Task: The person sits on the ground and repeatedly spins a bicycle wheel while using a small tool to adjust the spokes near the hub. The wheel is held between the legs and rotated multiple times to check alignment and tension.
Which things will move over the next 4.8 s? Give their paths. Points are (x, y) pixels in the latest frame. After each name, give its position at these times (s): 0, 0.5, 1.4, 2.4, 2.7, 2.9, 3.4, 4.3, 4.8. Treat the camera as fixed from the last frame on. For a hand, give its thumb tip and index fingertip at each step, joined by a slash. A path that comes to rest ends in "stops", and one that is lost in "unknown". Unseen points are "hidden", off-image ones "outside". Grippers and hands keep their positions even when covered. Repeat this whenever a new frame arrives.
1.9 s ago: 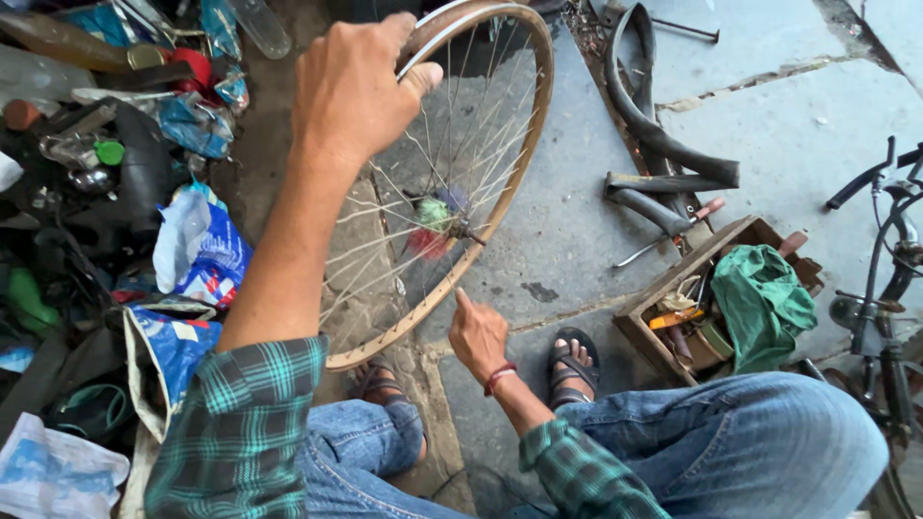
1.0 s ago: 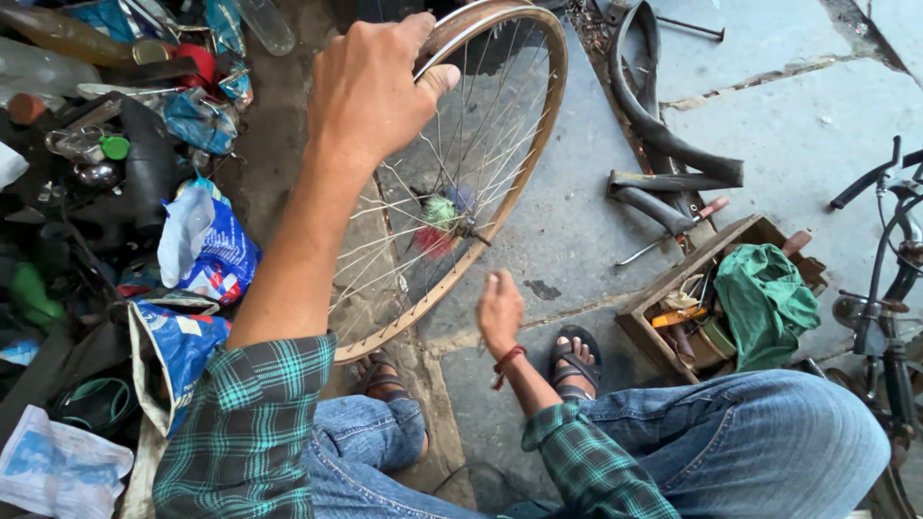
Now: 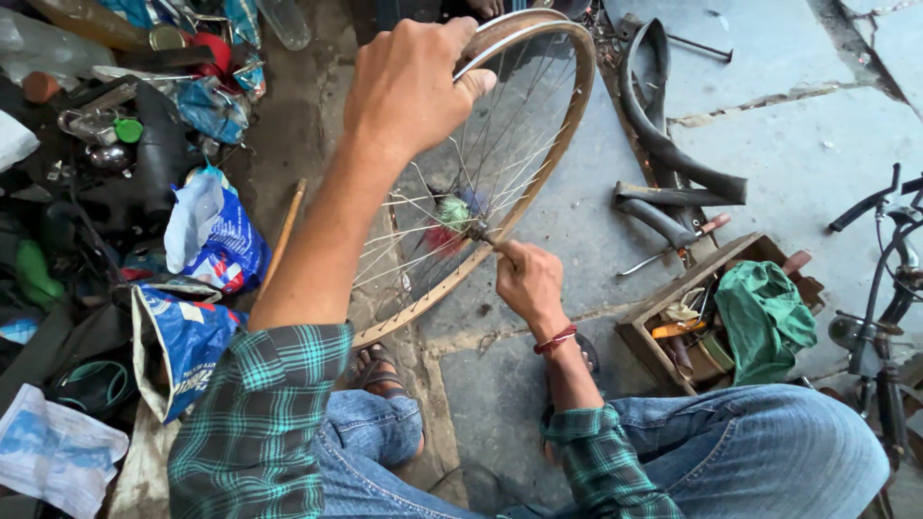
rusty spoked bicycle wheel: (448, 192) (449, 191) (451, 195) (453, 195) (455, 201) (461, 201) (460, 194) (459, 205) (460, 228)
left hand: (499, 77)/(476, 42) (496, 78)/(471, 44) (507, 81)/(479, 49) (512, 89)/(481, 61) (515, 96)/(488, 63) (515, 100)/(495, 58) (514, 98)/(494, 58) (526, 92)/(502, 55) (512, 118)/(497, 77)
right hand: (512, 251)/(505, 244) (497, 261)/(492, 254) (520, 243)/(519, 227) (528, 238)/(532, 219) (557, 236)/(553, 228) (538, 239)/(530, 233) (531, 246)/(531, 256) (536, 253)/(540, 273) (549, 252)/(553, 262)

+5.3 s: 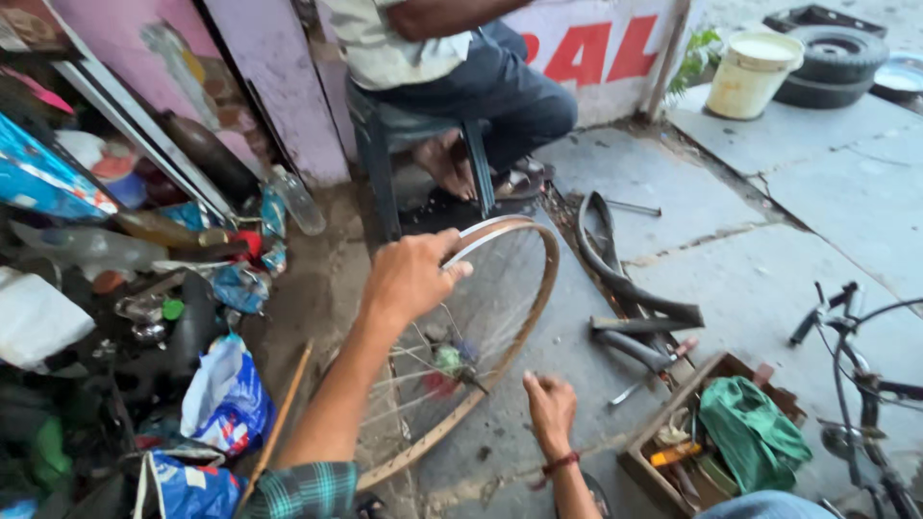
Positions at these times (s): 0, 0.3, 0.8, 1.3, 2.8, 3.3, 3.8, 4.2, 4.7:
rusty spoked bicycle wheel: (440, 353) (440, 360) (440, 360) (432, 337) (428, 341) (429, 333) (427, 333) (430, 332) (428, 339)
left hand: (472, 273)/(460, 243) (471, 273)/(457, 238) (470, 267)/(459, 236) (457, 252)/(440, 229) (460, 254)/(441, 235) (459, 253)/(441, 230) (458, 249)/(440, 226) stops
right hand: (526, 378)/(532, 398) (506, 390)/(510, 408) (494, 413)/(483, 404) (467, 390)/(460, 386) (465, 413)/(462, 419) (462, 412)/(458, 405) (461, 410)/(454, 405) (450, 402)/(441, 407) (455, 411)/(446, 415)

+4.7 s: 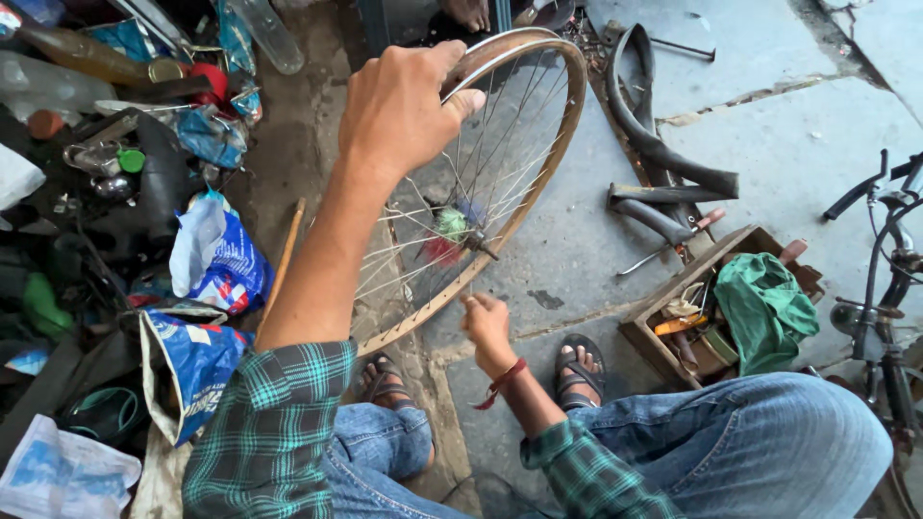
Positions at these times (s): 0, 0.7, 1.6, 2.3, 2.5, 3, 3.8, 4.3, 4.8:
rusty spoked bicycle wheel: (443, 206) (439, 241) (438, 231) (426, 235) (427, 224) (456, 203) (407, 224) (412, 257) (418, 212)
left hand: (486, 90)/(468, 47) (472, 118)/(456, 70) (471, 120)/(452, 70) (468, 141)/(465, 86) (450, 127)/(451, 81) (469, 103)/(445, 57) (423, 97)/(364, 11) (408, 127)/(372, 36) (445, 151)/(427, 83)
right hand: (466, 286)/(456, 289) (467, 321)/(460, 317) unknown

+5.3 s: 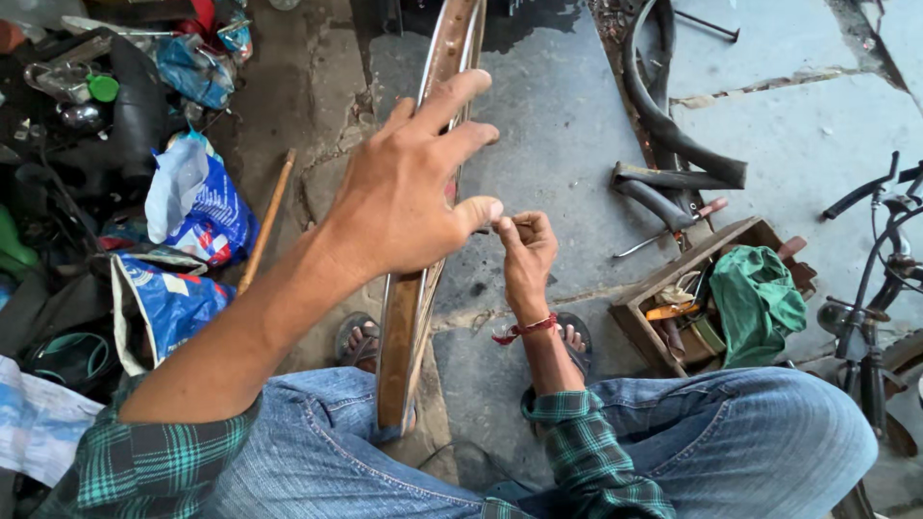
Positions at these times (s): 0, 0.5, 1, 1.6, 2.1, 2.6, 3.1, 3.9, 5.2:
rusty spoked bicycle wheel: (430, 209) (418, 211) (425, 214) (437, 195) (409, 189) (398, 179) (396, 213) (400, 185) (410, 182)
left hand: (489, 213)/(483, 135) (472, 216)/(472, 138) (466, 223)/(468, 136) (454, 210)/(461, 132) (392, 168)/(385, 91) (354, 158)/(348, 84) (349, 167)/(337, 110) (382, 150)/(370, 80) (386, 166)/(377, 94)
right hand: (506, 220)/(512, 220) (523, 217)/(530, 222) (509, 220)/(514, 227) (513, 196)/(519, 200) (469, 231)/(476, 235) (454, 239)/(454, 235) (459, 251)/(456, 241) (466, 255)/(459, 244) (458, 243)/(453, 239)

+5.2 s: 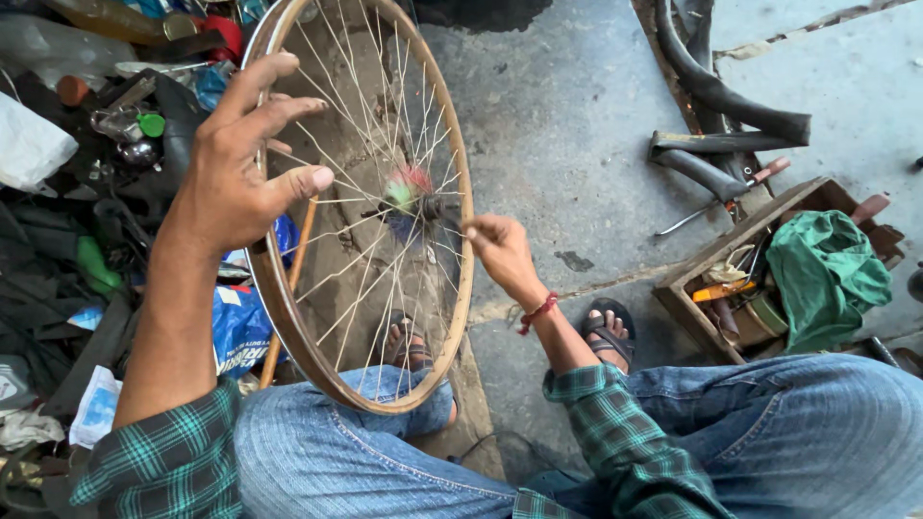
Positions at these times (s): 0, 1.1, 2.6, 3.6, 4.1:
left hand: (336, 184)/(317, 107) (339, 191)/(321, 113) (354, 202)/(339, 120) (344, 207)/(329, 129) (329, 209)/(317, 131)
right hand: (465, 236)/(460, 232) (463, 232)/(460, 229) (458, 193)/(462, 194) (474, 196)/(486, 204) (492, 202)/(492, 208)

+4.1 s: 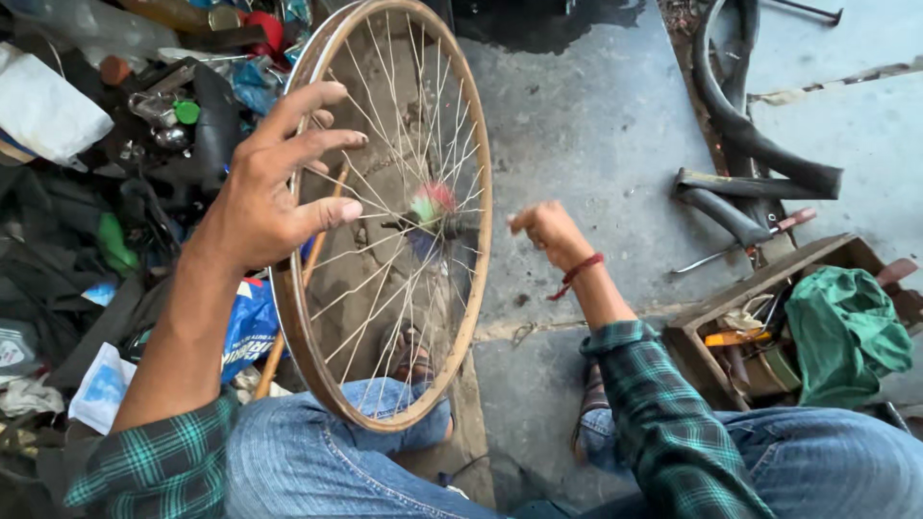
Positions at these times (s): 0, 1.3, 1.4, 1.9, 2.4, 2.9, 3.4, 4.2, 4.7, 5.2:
left hand: (360, 221)/(358, 146) (358, 206)/(352, 129) (351, 203)/(346, 126) (361, 204)/(355, 129) (352, 200)/(343, 125) (355, 199)/(344, 130) (364, 201)/(352, 132) (367, 203)/(357, 136) (374, 201)/(367, 133) (376, 203)/(369, 129)
right hand: (511, 226)/(510, 232) (447, 285)/(446, 285) (442, 286)/(440, 284) (467, 273)/(466, 269) (469, 273)/(467, 269) (470, 260)/(464, 248) (473, 284)/(465, 270) (477, 275)/(477, 273) (480, 273)/(478, 275) (471, 266)/(465, 268)

